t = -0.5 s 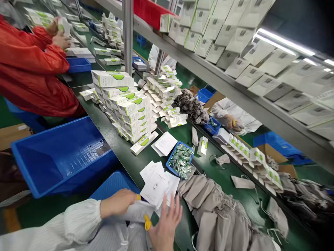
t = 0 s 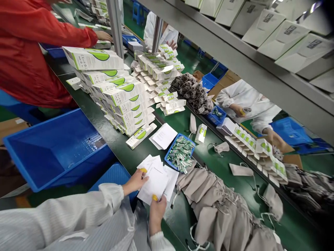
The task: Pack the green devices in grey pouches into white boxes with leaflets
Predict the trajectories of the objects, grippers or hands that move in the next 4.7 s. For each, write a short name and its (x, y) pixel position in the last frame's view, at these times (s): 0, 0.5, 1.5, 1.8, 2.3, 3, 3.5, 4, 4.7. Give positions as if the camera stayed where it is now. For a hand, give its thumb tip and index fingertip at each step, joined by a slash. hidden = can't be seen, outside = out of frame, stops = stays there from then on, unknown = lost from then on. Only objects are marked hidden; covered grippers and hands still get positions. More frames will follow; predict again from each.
stack of white leaflets: (163, 174) (163, 174) (162, 184) (162, 187) (164, 189) (159, 190) (155, 202) (161, 178) (156, 170)
stack of white leaflets: (153, 186) (155, 208) (139, 205) (139, 201) (143, 210) (147, 210) (145, 207) (159, 179) (155, 171)
left hand: (149, 177)/(148, 174) (156, 201)/(155, 199) (152, 183)/(157, 174) (152, 193)/(154, 184) (157, 196)/(162, 186) (158, 202)/(159, 193) (155, 189)/(156, 181) (155, 184)/(160, 162) (155, 171)/(157, 158)
right hand: (157, 191)/(157, 192) (153, 208)/(159, 202) (145, 205)/(139, 200) (146, 199)/(141, 194) (151, 211)/(143, 204) (155, 211)/(145, 203) (150, 207)/(145, 201) (156, 183)/(162, 175) (152, 171)/(164, 162)

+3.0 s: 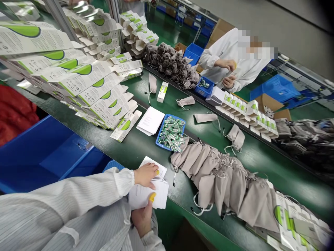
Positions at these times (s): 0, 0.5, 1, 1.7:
stack of white leaflets: (155, 174) (154, 186) (150, 163) (146, 156)
stack of white leaflets: (146, 195) (145, 193) (149, 165) (145, 157)
left hand: (156, 185)/(156, 177) (151, 175)/(151, 167) (144, 171)/(146, 147) (144, 158)/(145, 145)
right hand: (154, 194)/(144, 189) (149, 191)/(144, 187) (147, 169)/(153, 160) (143, 158)/(154, 147)

